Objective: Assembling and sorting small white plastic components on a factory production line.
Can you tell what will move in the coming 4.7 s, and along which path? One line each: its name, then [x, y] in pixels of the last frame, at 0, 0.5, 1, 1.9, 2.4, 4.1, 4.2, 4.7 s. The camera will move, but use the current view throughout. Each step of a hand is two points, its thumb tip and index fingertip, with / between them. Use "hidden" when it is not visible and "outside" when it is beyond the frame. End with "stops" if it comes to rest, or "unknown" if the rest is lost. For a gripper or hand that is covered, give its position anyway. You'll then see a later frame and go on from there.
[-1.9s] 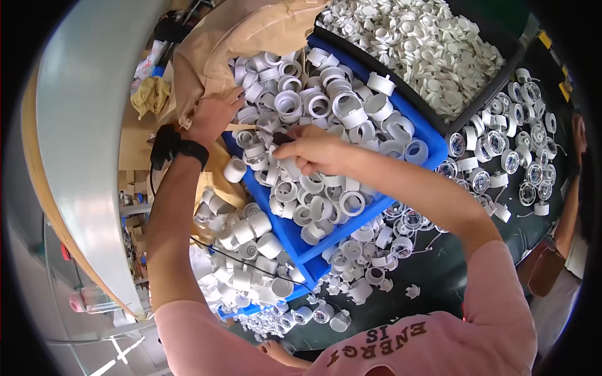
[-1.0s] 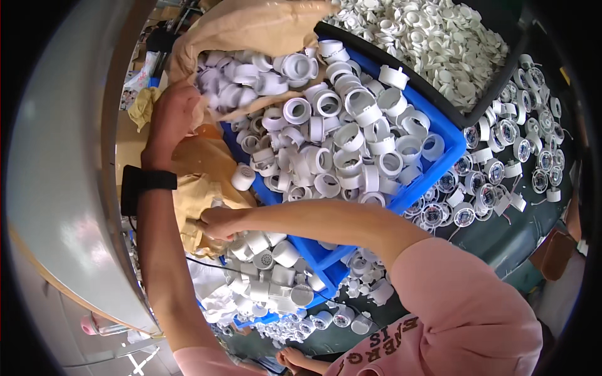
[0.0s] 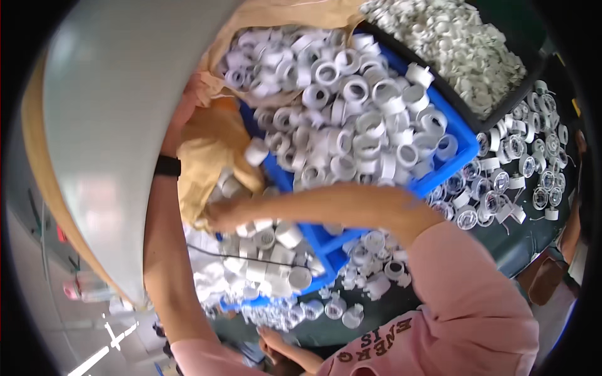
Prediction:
brown paper sack: [273, 17] [289, 49] stops
black utility knife: [238, 197] [273, 288] [131, 306] hidden hidden hidden hidden hidden
left hand: [190, 79]/[193, 73] [294, 299]/[298, 280] [229, 315]/[229, 310] [293, 251]/[276, 222] [267, 99]/[256, 89] [358, 239]/[345, 209] [377, 245]/[367, 213] [454, 42]/[447, 56]
right hand: [207, 201]/[220, 204] [294, 299]/[273, 283] [344, 329]/[330, 321] [375, 143]/[364, 123] [298, 25]/[293, 10] [475, 45]/[468, 23] [473, 36]/[473, 19] [451, 25]/[457, 10]

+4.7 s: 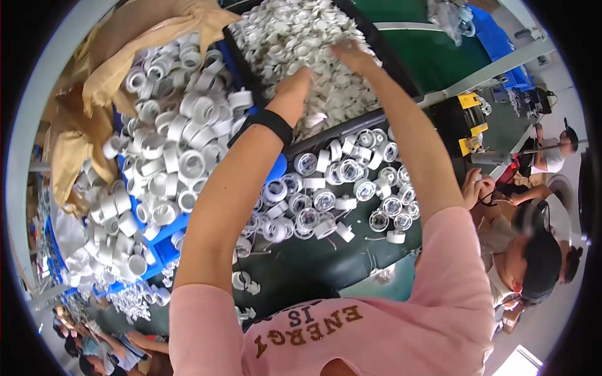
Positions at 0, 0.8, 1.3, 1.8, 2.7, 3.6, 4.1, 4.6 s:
handful of white plastic caps: hidden [327, 93] [323, 100] [333, 87] [258, 185] [225, 243] stops
white notched plastic cap: hidden hidden hidden hidden hidden [251, 313] [262, 298] [287, 294]
left hand: [337, 64]/[330, 76] [324, 63]/[305, 75] [310, 92]/[331, 77] [336, 62]/[340, 60] [238, 165]/[243, 156] [190, 227]/[179, 209] unknown
right hand: [351, 48]/[374, 37] [336, 57]/[356, 51] [318, 66]/[337, 64] [335, 54]/[328, 58] [239, 162]/[235, 152] [217, 230]/[214, 209] [267, 298]/[260, 297] [293, 298]/[288, 292]

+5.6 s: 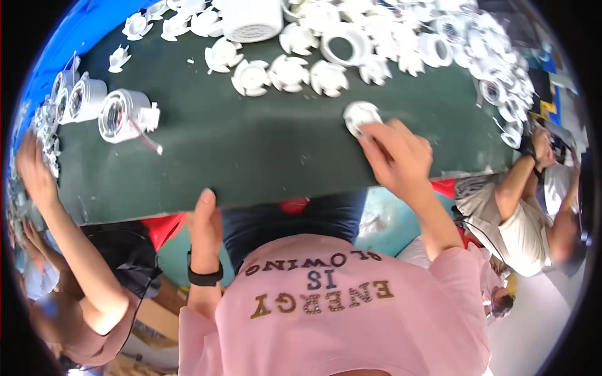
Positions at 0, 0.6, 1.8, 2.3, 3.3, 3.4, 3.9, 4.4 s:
white plastic ring: [435, 49] [428, 43] hidden [458, 75] [458, 75] [458, 75] [458, 75] [453, 96]
round wired lamp module: hidden hidden [440, 99] [433, 85] [417, 60] [409, 60] [419, 156] [382, 132]
left hand: [203, 195]/[199, 174] [219, 184]/[243, 210] [352, 112]/[364, 87] unknown
right hand: [366, 136]/[366, 128] [423, 51]/[435, 26] [436, 36]/[439, 10] [426, 72]/[429, 45] [424, 75]/[432, 46] [415, 78]/[423, 48] [401, 165]/[448, 106] [462, 112]/[450, 108]

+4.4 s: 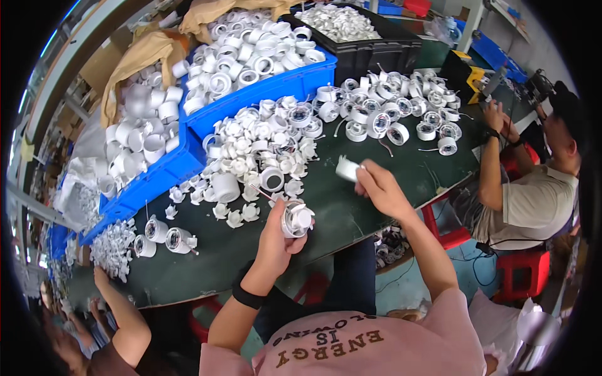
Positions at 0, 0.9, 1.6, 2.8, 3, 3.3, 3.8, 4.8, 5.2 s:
white plastic ring: [348, 169] [271, 255] [255, 253] [253, 232] [253, 253] [259, 267] [206, 246] hidden hidden
round wired lamp module: [295, 219] [252, 262] [241, 255] [258, 232] [256, 254] [263, 266] [205, 246] [174, 234] [174, 234]
white cylindrical housing: [225, 187] [225, 187] [225, 187] [231, 238] [233, 257] [240, 268] [204, 248] [178, 236] [178, 236]
round wired lamp module: hidden hidden hidden hidden hidden hidden [354, 124] [331, 175] [344, 169]
white notched plastic cap: hidden hidden hidden hidden hidden hidden hidden [327, 183] [340, 178]
left hand: [281, 201]/[302, 207] [252, 264]/[252, 234] [237, 246]/[243, 226] [247, 253]/[216, 220] [229, 268]/[220, 227] [242, 272]/[237, 236] [204, 238]/[205, 234] [292, 234]/[282, 210] [299, 221]/[292, 200]
right hand: [356, 174]/[353, 178] [273, 235]/[266, 240] [258, 242]/[257, 236] [264, 253]/[250, 208] [264, 274]/[247, 229] [270, 287]/[252, 240] [351, 152]/[337, 135] [335, 184]/[328, 163] [349, 173]/[346, 154]

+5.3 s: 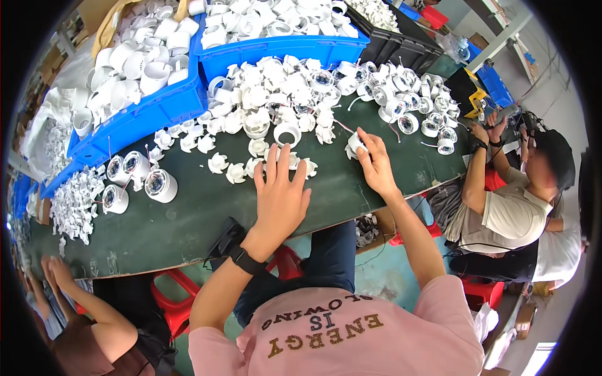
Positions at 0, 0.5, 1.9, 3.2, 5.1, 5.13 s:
round wired lamp module: [357, 143] [362, 137] [281, 211] [302, 175] [200, 223] [190, 218]
white plastic ring: hidden hidden [316, 210] [288, 176] [200, 223] [189, 219]
white notched plastic cap: [351, 151] [356, 144] [293, 208] hidden hidden hidden
left hand: [305, 190]/[303, 164] [335, 203]/[332, 176] [271, 191]/[284, 191] [196, 106]/[172, 86] [194, 214]/[196, 200] [176, 210]/[180, 199]
right hand: [361, 149]/[360, 130] [360, 145]/[360, 125] [311, 232]/[312, 190] [283, 182]/[286, 158] [398, 151]/[393, 126] [413, 142]/[406, 117]

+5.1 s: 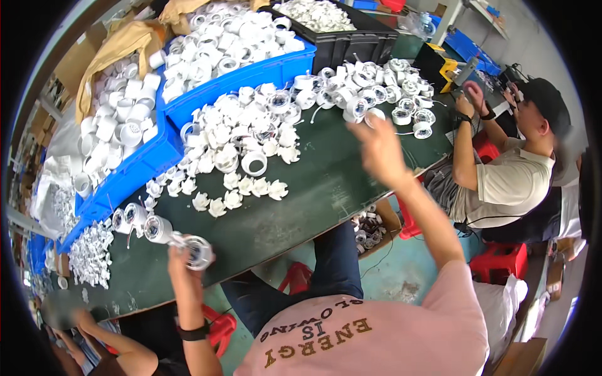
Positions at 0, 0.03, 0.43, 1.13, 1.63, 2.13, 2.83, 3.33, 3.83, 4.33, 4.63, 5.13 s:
round wired lamp module: [196, 253] [187, 250] [165, 252] stops
white plastic ring: [196, 253] [187, 251] [167, 252] stops
white cylindrical housing: [194, 256] [187, 253] [172, 254] stops
round wired lamp module: hidden hidden hidden [331, 144] [331, 151] [324, 152] [218, 223] [251, 237] [253, 238] [253, 241] [248, 223] [271, 178]
white plastic ring: hidden hidden hidden hidden hidden hidden [265, 216] [271, 229] [276, 231] [268, 235] [258, 221] [260, 182]
white notched plastic cap: hidden hidden hidden [326, 159] [327, 160] [322, 162] [234, 223] [262, 232] [264, 234] hidden hidden hidden
left hand: [188, 246]/[190, 234] [174, 245]/[177, 235] [156, 247]/[147, 245] [297, 178]/[295, 165] [303, 209]/[300, 185] [311, 215]/[303, 198] [202, 218]/[218, 208] [233, 221]/[253, 221] [232, 228]/[248, 218] [244, 233]/[253, 218] [241, 211]/[248, 203] [147, 119]/[121, 123]
right hand: [369, 150]/[357, 126] [385, 136]/[371, 114] [385, 133]/[396, 115] [334, 152]/[331, 133] [335, 155]/[332, 135] [326, 161]/[322, 140] [266, 202]/[273, 214] [271, 218]/[269, 212] [279, 216]/[274, 213] [274, 222]/[267, 217] [262, 207]/[256, 196] [269, 177]/[262, 172]

